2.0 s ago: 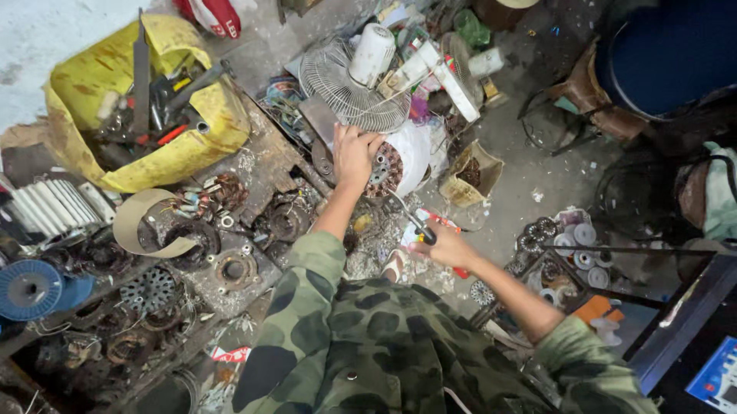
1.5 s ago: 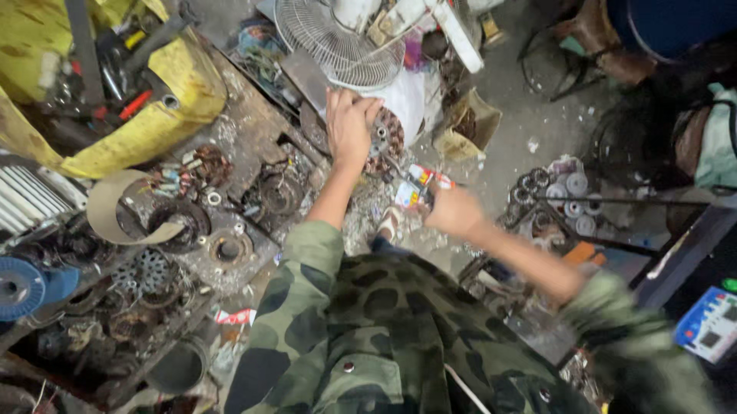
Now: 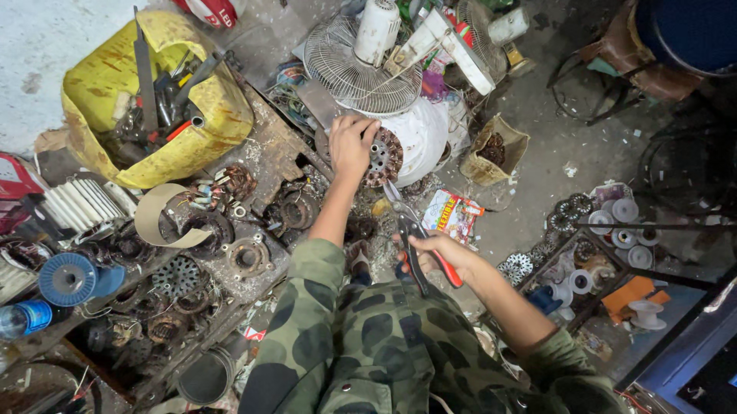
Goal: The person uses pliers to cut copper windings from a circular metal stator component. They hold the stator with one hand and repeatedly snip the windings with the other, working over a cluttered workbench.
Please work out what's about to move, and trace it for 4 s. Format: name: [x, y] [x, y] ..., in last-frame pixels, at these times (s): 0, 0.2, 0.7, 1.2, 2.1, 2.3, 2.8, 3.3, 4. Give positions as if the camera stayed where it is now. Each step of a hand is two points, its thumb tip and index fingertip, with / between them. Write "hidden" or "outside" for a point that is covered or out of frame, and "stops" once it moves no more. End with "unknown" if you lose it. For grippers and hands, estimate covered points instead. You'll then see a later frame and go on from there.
red and black cutting pliers: [415, 236] [415, 235] [416, 231] [417, 229] [427, 225] [429, 218] [428, 205] [427, 214] [426, 212]
right hand: [408, 240]/[395, 238] [408, 241]/[396, 239] [407, 242]/[404, 246] [405, 239]/[404, 227] [414, 236]/[417, 221] [416, 230]/[421, 222] [415, 213]/[425, 223] [419, 227]/[432, 220] [418, 221]/[429, 211]

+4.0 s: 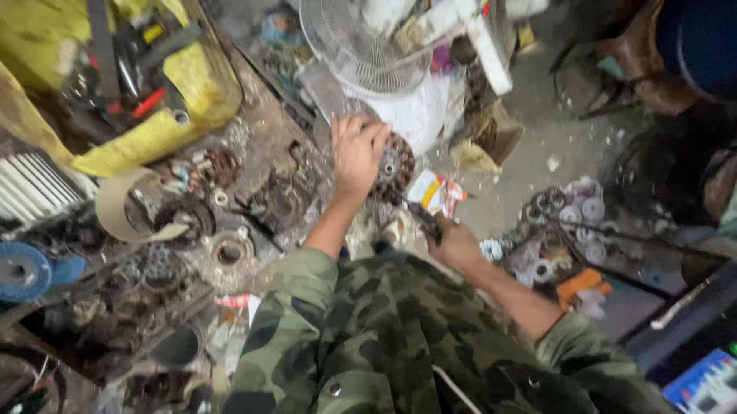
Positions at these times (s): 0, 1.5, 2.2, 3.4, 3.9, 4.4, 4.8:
red and black cutting pliers: [431, 228] [429, 230] [424, 233] [454, 251] [426, 253] [424, 251] [428, 242]
left hand: [388, 130]/[384, 127] [398, 125]/[396, 122] [396, 127]/[391, 124] [380, 124]/[372, 117] [391, 127]/[384, 123] [389, 130]/[381, 126] [391, 135]/[385, 132]
right hand: [422, 237]/[434, 226] [420, 235]/[436, 226] [407, 241]/[421, 233] [440, 264]/[436, 244] [421, 262]/[405, 254] [421, 258]/[409, 251] [416, 257]/[410, 255]

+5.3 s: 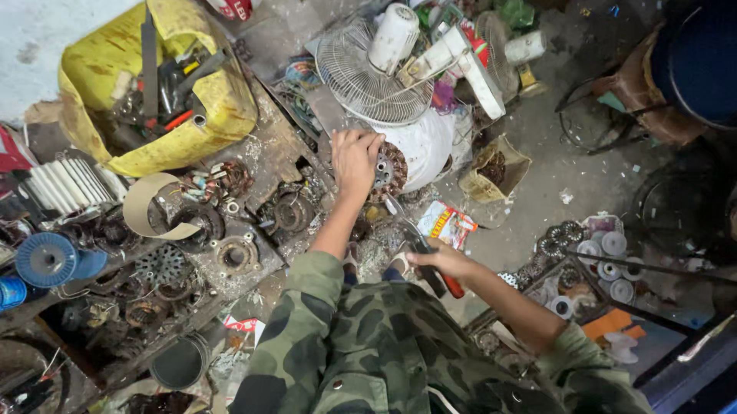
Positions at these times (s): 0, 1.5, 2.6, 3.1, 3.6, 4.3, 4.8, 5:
red and black cutting pliers: [421, 248] [430, 254] [440, 234] [438, 236] [437, 233] [439, 237] [446, 232] [436, 241]
right hand: [408, 263]/[409, 260] [416, 268]/[420, 256] [432, 243]/[439, 252] [428, 242]/[439, 249] [424, 246]/[433, 255] [424, 252]/[432, 257] [421, 242]/[439, 248] [425, 249]/[438, 242]

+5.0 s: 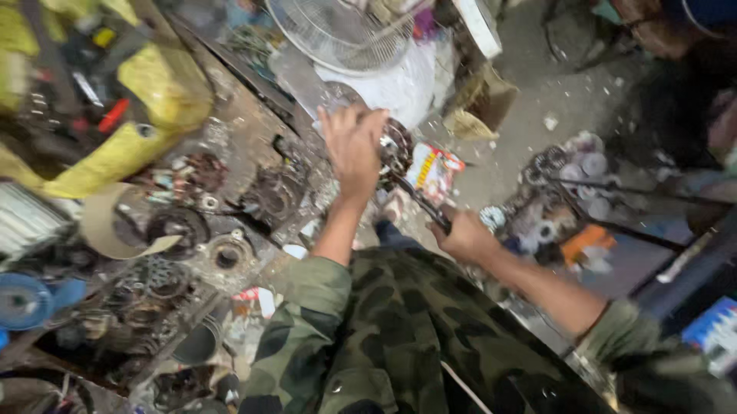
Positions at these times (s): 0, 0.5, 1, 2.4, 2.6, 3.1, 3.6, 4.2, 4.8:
red and black cutting pliers: [439, 219] [434, 206] [451, 210] [442, 206] [453, 197] [435, 205] [449, 200] [430, 242] [414, 246]
left hand: [383, 118]/[379, 115] [379, 129]/[373, 125] [381, 116]/[371, 112] [380, 119]/[368, 120] stops
right hand: [428, 230]/[440, 217] [428, 220]/[444, 207] [435, 228]/[443, 226] [435, 223]/[444, 198] [440, 216]/[447, 205] [419, 220]/[430, 198] [440, 221]/[449, 203] [424, 256]/[414, 251] [405, 253]/[393, 254]

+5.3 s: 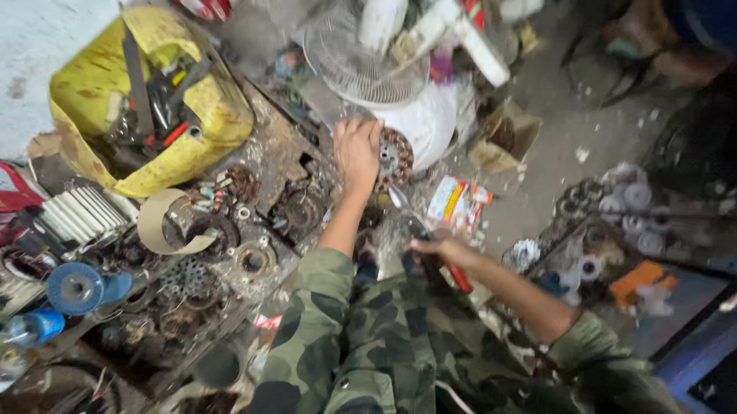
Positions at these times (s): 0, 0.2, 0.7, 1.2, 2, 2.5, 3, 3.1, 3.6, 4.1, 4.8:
red and black cutting pliers: [421, 239] [417, 233] [414, 225] [411, 219] [507, 257] [444, 242] [449, 221] [449, 213] [453, 205] stops
right hand: [414, 244]/[411, 252] [404, 240]/[414, 240] [405, 234]/[419, 221] [399, 224]/[415, 209] [503, 250]/[497, 250] [435, 255]/[435, 239] [440, 233]/[449, 237] [445, 216]/[455, 234] [447, 214]/[459, 224] [444, 222]/[459, 225] [437, 216]/[458, 224]

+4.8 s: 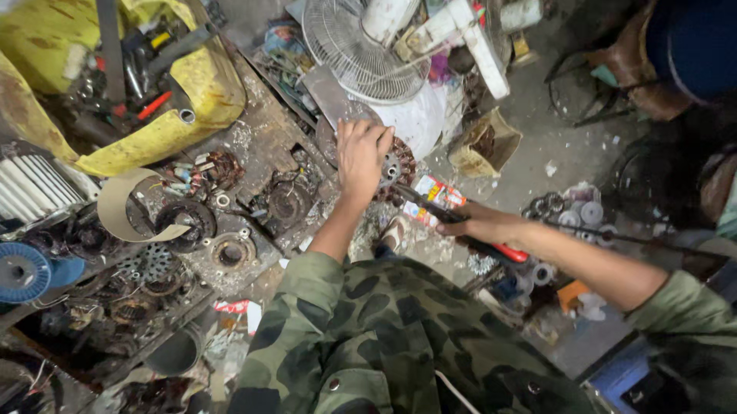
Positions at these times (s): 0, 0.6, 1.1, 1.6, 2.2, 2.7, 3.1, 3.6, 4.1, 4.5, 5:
red and black cutting pliers: [454, 219] [448, 218] [453, 225] [427, 224] [433, 225] [497, 293] [491, 316] [497, 289] [481, 297] [478, 301] [472, 270]
round stator with copper windings: [387, 167] [388, 165] [389, 163] [388, 169] [388, 164] [396, 156] [427, 165] [424, 176] [401, 172] [395, 167] [379, 162]
left hand: [392, 130]/[385, 129] [394, 126]/[387, 123] [396, 127]/[390, 123] [391, 126]/[388, 122] [394, 123]/[385, 119] [389, 149]/[388, 137] [378, 150]/[390, 149] [373, 162]/[390, 159] [348, 156]/[368, 156] [390, 157]/[394, 149] [389, 159]/[389, 150]
right hand: [437, 229]/[455, 237] [436, 230]/[447, 223] [435, 236]/[443, 227] [421, 227]/[434, 207] [424, 235]/[438, 210] [489, 267]/[490, 268] [477, 301]/[469, 306] [485, 271]/[479, 275] [473, 287]/[462, 292] [469, 288]/[459, 293] [460, 260]/[459, 259]

